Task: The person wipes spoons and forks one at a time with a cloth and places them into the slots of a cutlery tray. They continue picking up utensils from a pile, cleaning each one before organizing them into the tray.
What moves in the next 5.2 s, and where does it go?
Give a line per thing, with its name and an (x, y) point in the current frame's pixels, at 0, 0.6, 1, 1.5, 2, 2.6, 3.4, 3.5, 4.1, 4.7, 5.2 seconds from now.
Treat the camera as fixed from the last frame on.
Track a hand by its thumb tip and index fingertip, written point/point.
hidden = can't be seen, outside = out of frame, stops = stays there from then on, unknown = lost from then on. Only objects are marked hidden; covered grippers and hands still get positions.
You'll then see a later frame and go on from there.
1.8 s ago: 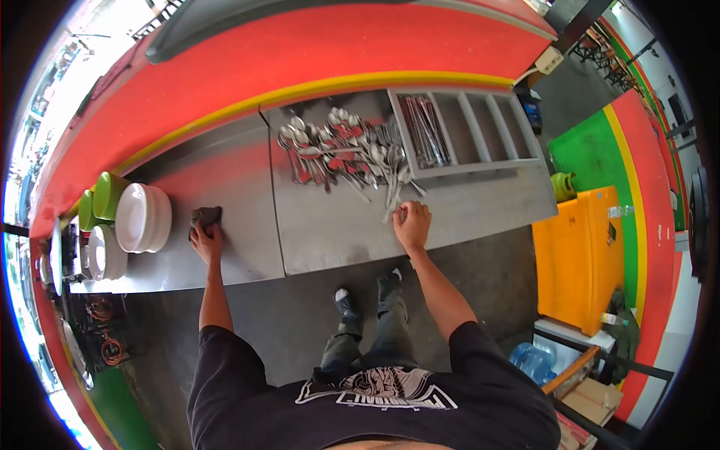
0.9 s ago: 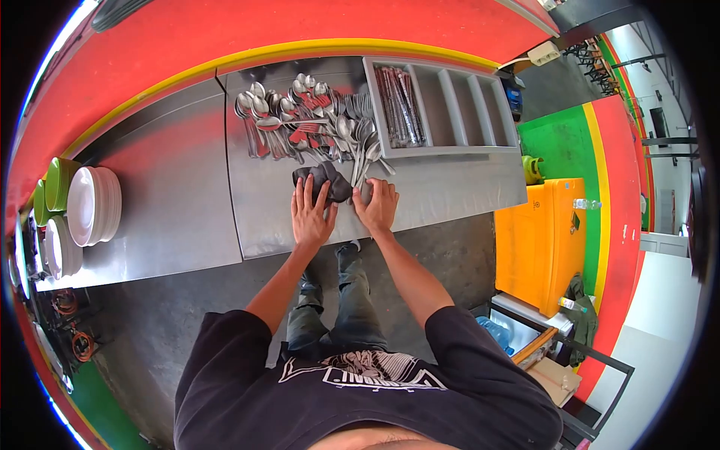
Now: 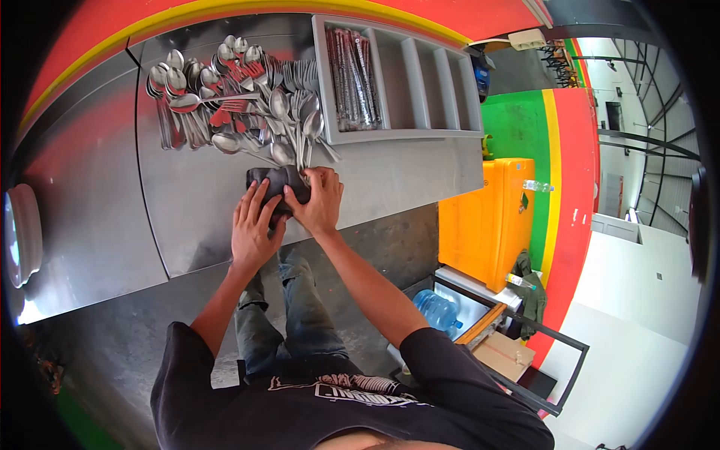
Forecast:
dark gray and pink cloth: (277, 189) (277, 193) (290, 184) (301, 198) (376, 182) (401, 163) (472, 179) (463, 190) (505, 164) (505, 153) (487, 197)
slim steel spoon: hidden hidden hidden (263, 158) (290, 212) hidden hidden hidden (442, 189) (489, 178) (448, 164)
left hand: (280, 217)/(277, 197) (270, 207)/(260, 186) (289, 150)/(272, 138) (243, 157)/(237, 158) (281, 206)/(262, 206) (396, 180)/(378, 153) (433, 198)/(436, 194) (433, 199)/(435, 196) (451, 204)/(450, 207) (493, 194)/(488, 192) (449, 204)/(444, 195)
right hand: (287, 189)/(307, 172) (300, 182)/(306, 173) (309, 178)/(315, 171) (325, 186)/(331, 178) (410, 170)/(401, 174) (396, 177)/(400, 153) (470, 190)/(478, 164) (460, 196)/(472, 170) (504, 174)/(506, 155) (512, 142)/(516, 133) (484, 207)/(491, 185)

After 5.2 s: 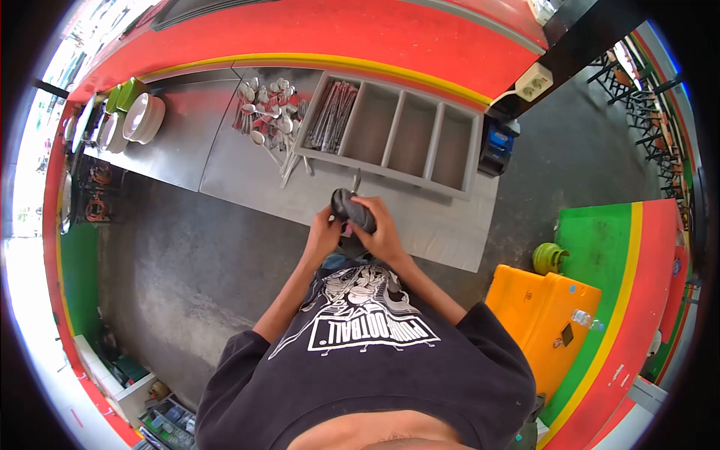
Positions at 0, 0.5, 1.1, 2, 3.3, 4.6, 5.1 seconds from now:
dark gray and pink cloth: (352, 211) (395, 185) (416, 187) (385, 176) (356, 208) (317, 162) (328, 185)
slim steel spoon: (356, 186) (351, 198) (377, 207) (348, 180) (377, 124) stops
steel spoon: hidden hidden hidden hidden (286, 157) (317, 197) (331, 155)
left hand: (339, 217)/(344, 212) (344, 213)/(341, 211) (366, 217)/(366, 221) (313, 191)/(319, 195) (286, 176)/(276, 171) (311, 218)/(315, 220) (321, 197)/(326, 197)
right hand: (353, 224)/(356, 199) (392, 186)/(404, 174) (416, 184)/(431, 172) (392, 172)/(406, 166) (356, 209)/(367, 199) (320, 173)/(314, 154) (330, 187)/(334, 176)

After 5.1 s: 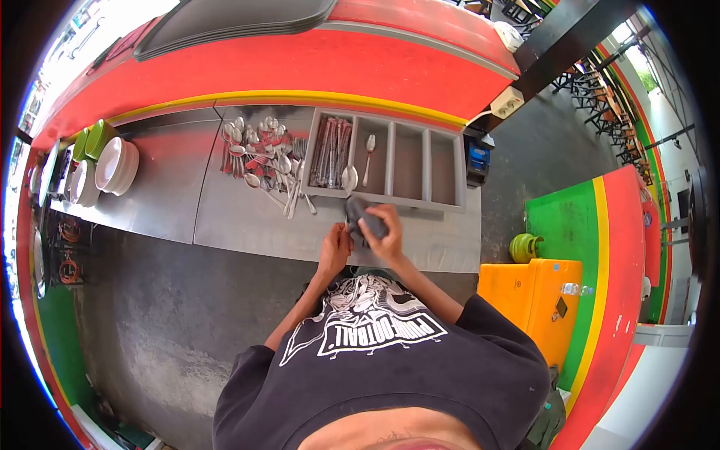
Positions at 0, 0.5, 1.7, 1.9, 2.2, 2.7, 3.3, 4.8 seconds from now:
dark gray and pink cloth: (363, 219) (386, 185) (397, 168) (397, 184) (380, 220) (374, 217) (375, 215) (369, 204)
steel spoon: (350, 191) (375, 181) (372, 197) (366, 186) (364, 179) (364, 167) stops
left hand: (346, 232)/(350, 231) (362, 214)/(363, 215) (357, 213)/(353, 234) (357, 208)/(359, 223) (364, 192)/(366, 205) (372, 178)/(368, 192) (351, 197)/(351, 207) (361, 224)/(357, 219)
right hand: (365, 221)/(370, 210) (383, 189)/(388, 177) (402, 158)/(412, 155) (399, 175)/(404, 172) (375, 219)/(379, 210) (374, 219)/(378, 210) (374, 218)/(379, 209) (367, 202)/(372, 191)

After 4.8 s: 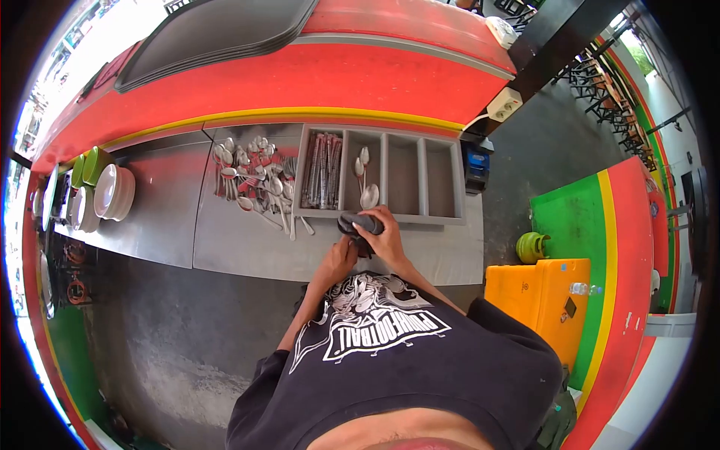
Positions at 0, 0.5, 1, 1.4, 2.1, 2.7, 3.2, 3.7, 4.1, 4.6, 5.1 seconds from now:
dark gray and pink cloth: (360, 228) (389, 192) (347, 226) (366, 205) (374, 215) (389, 195) (354, 243) (396, 209) (400, 241) (401, 235) (405, 232)
steel spoon: (367, 207) (362, 215) (355, 193) (363, 226) (338, 205) (368, 218) (370, 206) (373, 220) (351, 191) (364, 183) (367, 178)
left hand: (354, 248)/(350, 242) (346, 246)/(345, 251) (344, 233)/(343, 233) (360, 243)/(356, 245) (330, 229)/(342, 243) (352, 242)/(347, 264) (346, 234)/(359, 241) (354, 239)/(354, 262) (354, 212)/(347, 218) (366, 192)/(356, 196) (374, 199)/(361, 191)
right hand: (358, 226)/(363, 214) (392, 183)/(402, 176) (346, 230)/(352, 217) (366, 207)/(371, 196) (376, 212)/(383, 203) (386, 185)/(393, 179) (354, 246)/(359, 235) (400, 197)/(406, 196) (401, 237)/(407, 233) (402, 239)/(412, 231) (404, 229)/(417, 220)

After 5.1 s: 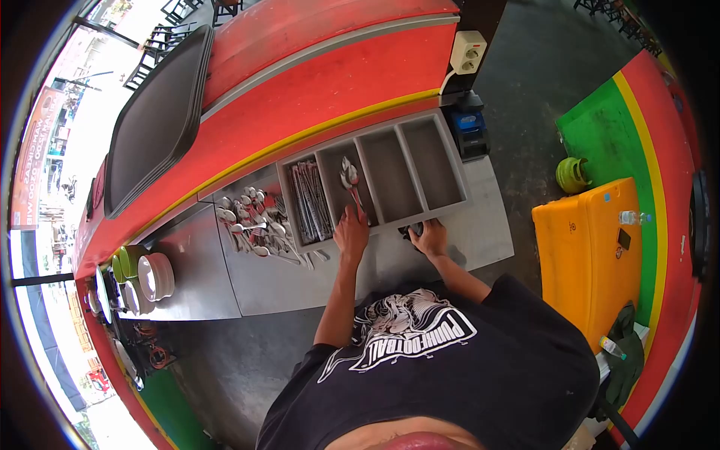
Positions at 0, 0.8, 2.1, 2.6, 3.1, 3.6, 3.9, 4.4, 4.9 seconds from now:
dark gray and pink cloth: (412, 231) (408, 235) (340, 268) (338, 264) (351, 253) stops
left hand: (365, 215)/(351, 210) (315, 264)/(304, 263) (298, 267)/(299, 270) (301, 263)/(303, 269) (305, 265)/(307, 271) stops
right hand: (410, 228)/(421, 214) (405, 230)/(415, 218) (340, 278)/(343, 262) (344, 272)/(340, 260) (352, 260)/(352, 244) (351, 260)/(351, 245) (353, 260)/(354, 246) (354, 261)/(355, 246) (354, 256)/(357, 240)

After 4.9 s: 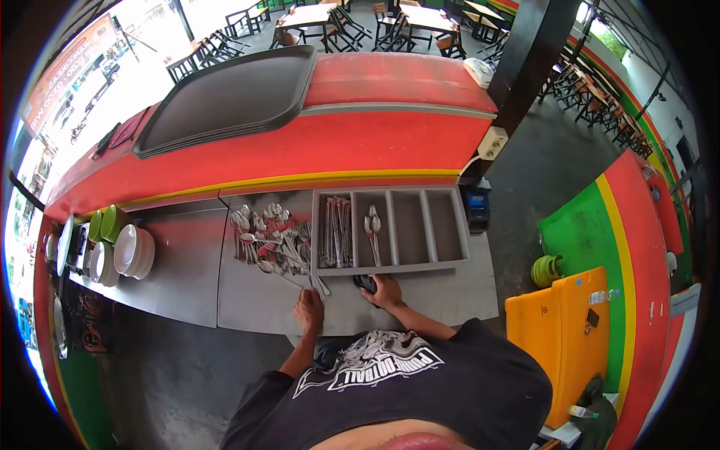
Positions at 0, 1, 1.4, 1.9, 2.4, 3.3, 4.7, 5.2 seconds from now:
dark gray and pink cloth: (366, 283) (380, 261) (410, 254) (360, 293) (388, 254) (382, 272) (391, 269) (396, 271)
steel spoon: (306, 268) (382, 269) (385, 277) (367, 259) (376, 279) (380, 295) (374, 285) (357, 249)
left hand: (314, 290)/(313, 297) (372, 289)/(373, 296) (367, 302)/(369, 308) (358, 292)/(360, 298) (371, 298)/(372, 303) (377, 304)/(376, 320) (370, 306)/(369, 314) (365, 271)/(357, 283)
right hand: (364, 290)/(370, 276) (380, 268)/(384, 253) (412, 252)/(421, 244) (364, 300)/(365, 281) (391, 253)/(394, 241) (382, 275)/(385, 263) (391, 262)/(399, 259) (395, 257)/(402, 255)

